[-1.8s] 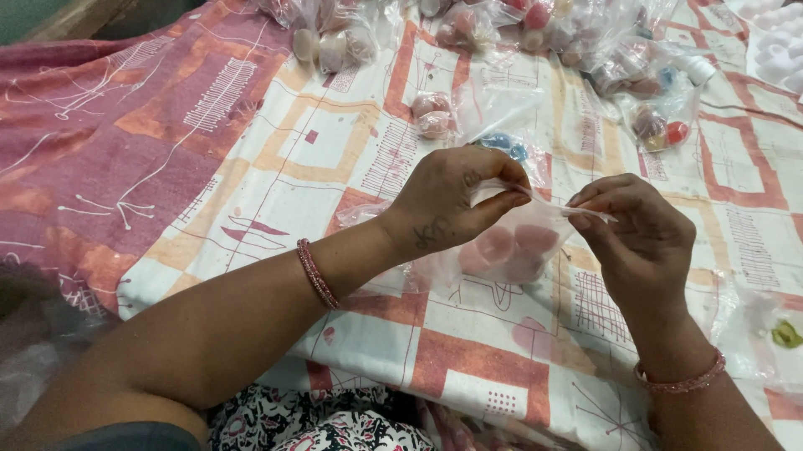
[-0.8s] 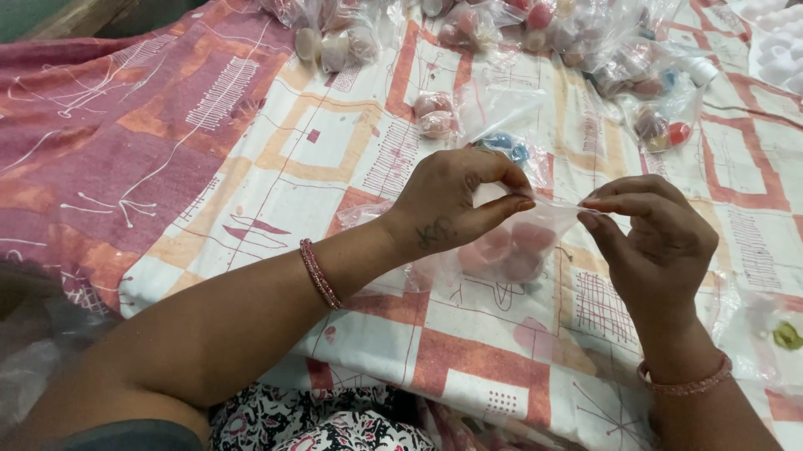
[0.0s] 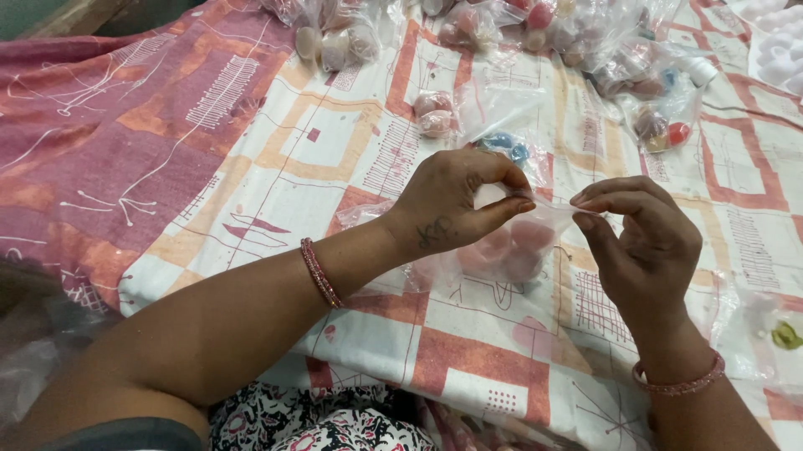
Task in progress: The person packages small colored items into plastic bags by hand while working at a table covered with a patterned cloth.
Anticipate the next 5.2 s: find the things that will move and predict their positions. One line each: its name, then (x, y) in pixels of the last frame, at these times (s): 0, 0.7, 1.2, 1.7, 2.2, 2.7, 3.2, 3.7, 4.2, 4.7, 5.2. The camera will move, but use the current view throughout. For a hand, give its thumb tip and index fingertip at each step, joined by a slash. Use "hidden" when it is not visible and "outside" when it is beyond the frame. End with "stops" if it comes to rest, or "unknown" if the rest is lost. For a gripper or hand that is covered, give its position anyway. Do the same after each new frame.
clear zip bag of several pink cups: (511, 246) (512, 250) (515, 254) (519, 256) (519, 260) (519, 259) (525, 258) (515, 241) stops
left hand: (530, 207)/(522, 194) (535, 214)/(527, 199) (538, 217)/(530, 202) (541, 220)/(533, 206) (542, 224)/(537, 213) (544, 220)/(537, 205) (543, 219)/(539, 203) (538, 201)/(530, 165) (534, 199)/(517, 188) (528, 200)/(516, 191) (536, 210)/(529, 188)
right hand: (575, 215)/(584, 210) (570, 214)/(580, 205) (565, 214)/(577, 213) (556, 219)/(570, 215) (548, 222)/(565, 217) (546, 219)/(565, 217) (547, 216)/(563, 217) (574, 200)/(590, 208) (576, 199)/(593, 209) (569, 204)/(587, 209) (564, 203)/(585, 213)

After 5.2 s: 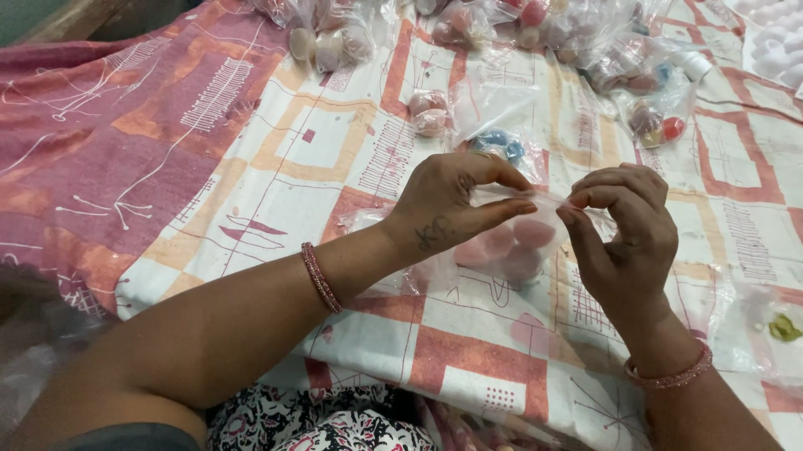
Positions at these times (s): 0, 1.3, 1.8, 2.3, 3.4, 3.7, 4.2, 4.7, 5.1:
left hand: (529, 209)/(521, 187) (531, 219)/(529, 204) (528, 212)/(520, 194) (520, 198)/(510, 189) (525, 211)/(514, 198) (529, 211)/(515, 198) (528, 219)/(527, 204) (531, 211)/(526, 194) (532, 214)/(526, 202)
right hand: (557, 201)/(578, 210) (537, 223)/(558, 219) (556, 215)/(572, 219) (556, 210)/(573, 215) (551, 211)/(568, 218) (552, 211)/(568, 220) (540, 219)/(559, 222) (556, 215)/(571, 220) (554, 221)/(569, 229)

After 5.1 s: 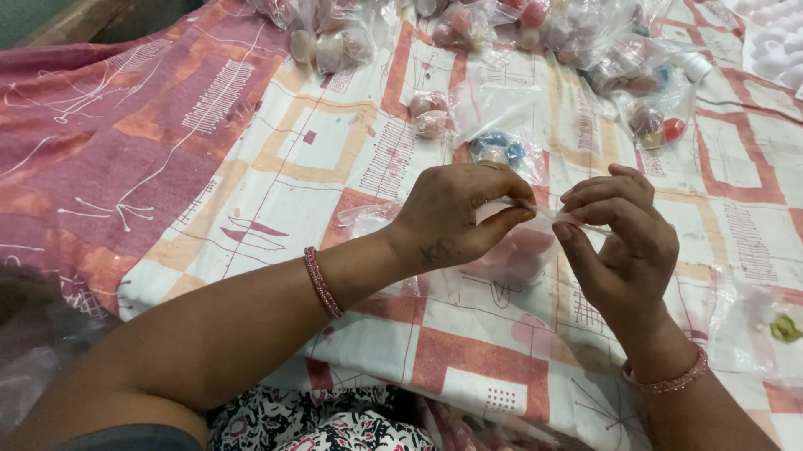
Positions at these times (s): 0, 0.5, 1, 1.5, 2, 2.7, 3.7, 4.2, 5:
clear zip bag of several pink cups: (513, 253) (513, 247) (439, 202) outside hidden hidden hidden hidden hidden
clear zip bag of blue and beige cups: (497, 145) (497, 145) (497, 145) (497, 145) (497, 145) (525, 159) (567, 252) (557, 257) (564, 250)
left hand: (531, 214)/(526, 202) (528, 211)/(516, 202) (401, 165)/(410, 183) outside (207, 260)/(206, 230) (507, 169)/(498, 161) (542, 198)/(544, 184) (525, 242)/(494, 229) (509, 277)/(490, 267)
right hand: (554, 221)/(569, 230) (575, 204)/(588, 216) (637, 183)/(613, 194) (587, 194)/(573, 210) (585, 205)/(580, 207) (574, 207)/(579, 205) (606, 217)/(598, 218) (585, 210)/(581, 214) (624, 198)/(619, 204)

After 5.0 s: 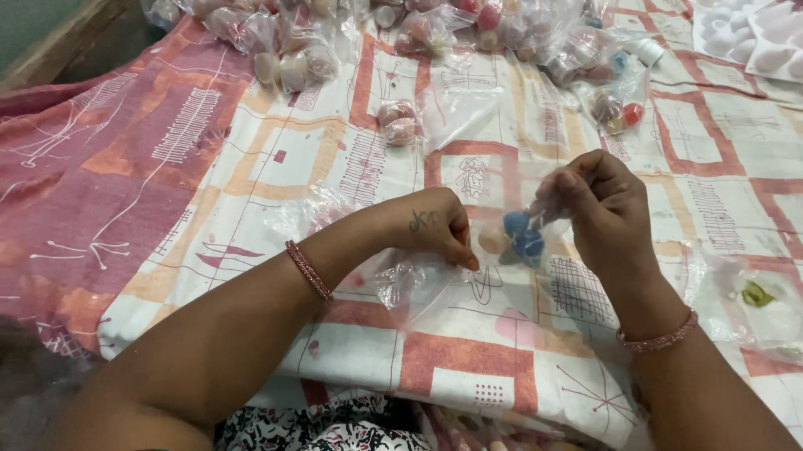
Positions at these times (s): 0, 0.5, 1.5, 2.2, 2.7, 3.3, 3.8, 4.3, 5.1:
clear zip bag of blue and beige cups: (518, 229) (500, 246) (481, 227) (488, 231) (490, 215) (421, 172) outside hidden hidden
left hand: (474, 262)/(456, 255) (484, 237)/(480, 212) (486, 191)/(480, 181) (493, 196)/(481, 190) (468, 174)/(460, 167) (399, 126)/(389, 124) outside (173, 203)/(146, 147) outside
right hand: (567, 174)/(564, 181) (538, 191)/(537, 200) (531, 203)/(531, 198) (523, 208)/(536, 207) (542, 194)/(554, 196) (540, 194)/(544, 195) (534, 207)/(535, 200) (527, 213)/(525, 200) (506, 230)/(500, 218)

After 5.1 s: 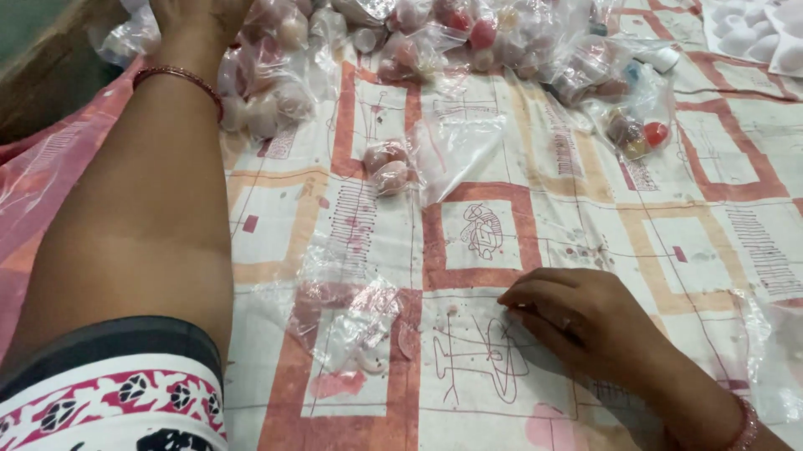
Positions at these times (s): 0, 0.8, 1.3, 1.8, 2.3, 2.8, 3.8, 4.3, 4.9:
bunch of clear bags with beige and pink cups: (266, 88) (345, 179) (422, 260) (395, 249) stops
bunch of clear bags with brown and red cups: (162, 87) (162, 87) (162, 87) (162, 87) (180, 58) (268, 95) (309, 219) stops
bunch of clear bags with red and dark blue cups: hidden (319, 50) (319, 50) (319, 50) (319, 50) (319, 50) (451, 104) (432, 116) (432, 116)
clear zip bag of reddish-pink cups: hidden hidden hidden hidden hidden hidden (478, 225) (478, 225) (494, 224)
left hand: outside (366, 157)/(376, 128) (443, 201)/(458, 151) (270, 24)/(257, 35) outside (282, 64)/(269, 38) (441, 89)/(426, 44) (368, 168)/(351, 140) (481, 222)/(461, 202)
right hand: (519, 316)/(511, 300) (522, 325)/(517, 311) (498, 342)/(500, 289) (466, 375)/(444, 321) (462, 373)/(434, 320) (468, 371)/(444, 319) (478, 366)/(453, 321) (499, 349)/(484, 320) (556, 290)/(537, 269)

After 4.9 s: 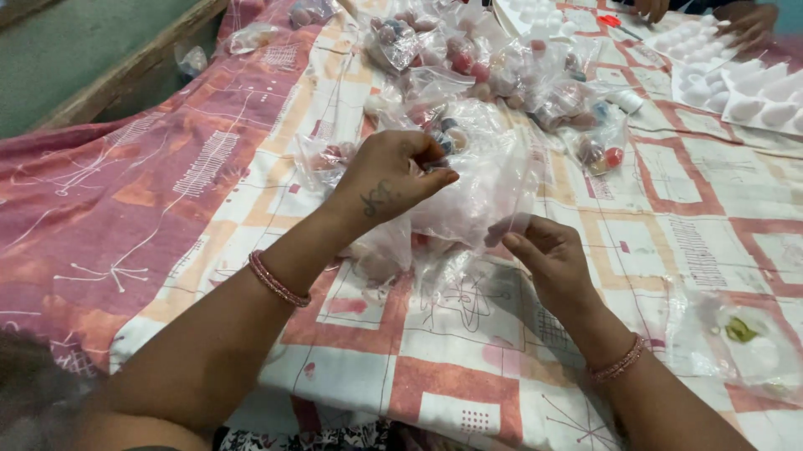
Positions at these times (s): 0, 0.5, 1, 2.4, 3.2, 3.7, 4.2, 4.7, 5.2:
clear zip bag of reddish-pink cups: (470, 203) (479, 197) (470, 203) (462, 221) (467, 268) (457, 275) (458, 277) stops
left hand: (451, 181)/(438, 170) (413, 134)/(399, 131) (493, 290)/(505, 221) (435, 223)/(425, 207) (455, 230)/(454, 224) (433, 234)/(432, 223) (447, 237)/(443, 228) (451, 235)/(448, 230) (454, 238)/(451, 233)
right hand: (509, 241)/(498, 230) (512, 237)/(522, 237) (452, 314)/(450, 292) (500, 226)/(498, 208) (516, 239)/(513, 233) (500, 240)/(495, 239) (503, 241)/(504, 235) (488, 241)/(494, 236) (480, 242)/(488, 232)

